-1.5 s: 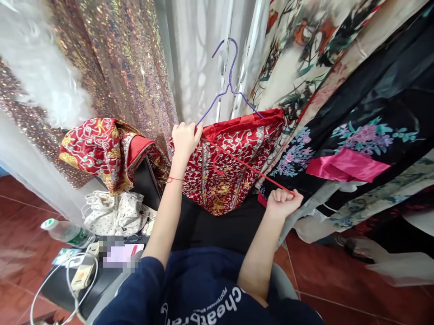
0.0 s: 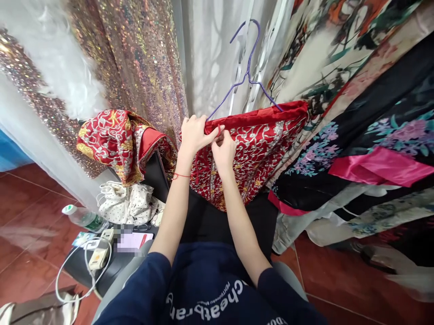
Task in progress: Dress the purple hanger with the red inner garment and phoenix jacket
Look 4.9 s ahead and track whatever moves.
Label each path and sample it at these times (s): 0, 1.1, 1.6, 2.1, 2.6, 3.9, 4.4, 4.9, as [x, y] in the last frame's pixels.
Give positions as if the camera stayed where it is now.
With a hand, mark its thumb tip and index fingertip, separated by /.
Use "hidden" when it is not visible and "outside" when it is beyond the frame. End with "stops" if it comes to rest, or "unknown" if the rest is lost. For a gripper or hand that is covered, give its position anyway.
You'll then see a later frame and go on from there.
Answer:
red embroidered skirt: [243, 155] [245, 154] [244, 154] [240, 149] [236, 143] [242, 165] [253, 175] [247, 175]
purple wire hanger: [248, 83] [249, 82] [249, 82] [247, 83] [246, 78] [235, 96] stops
left hand: [222, 127]/[207, 129] [219, 118]/[210, 127] [221, 118]/[211, 125] [216, 119]/[208, 122] [197, 117]/[199, 113] [194, 136]/[197, 136] [211, 191]/[230, 172] [240, 181]/[227, 153]
right hand: [213, 135]/[213, 136] [213, 143]/[214, 155] [212, 156]/[214, 165] [210, 166]/[214, 172] [284, 103]/[291, 105] unknown

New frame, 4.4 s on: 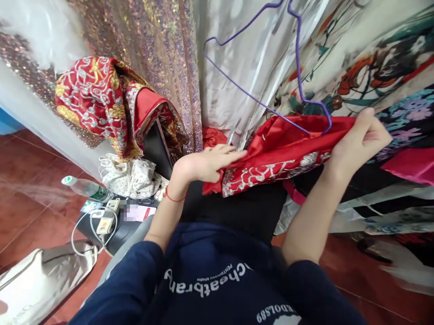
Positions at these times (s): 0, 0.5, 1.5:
red embroidered skirt: [275, 161] [266, 159] [239, 183]
left hand: [219, 176]/[245, 155] [253, 165]/[242, 129] [232, 198]/[241, 169]
right hand: [383, 104]/[359, 138] [353, 112]/[339, 145] [260, 198]/[259, 194]

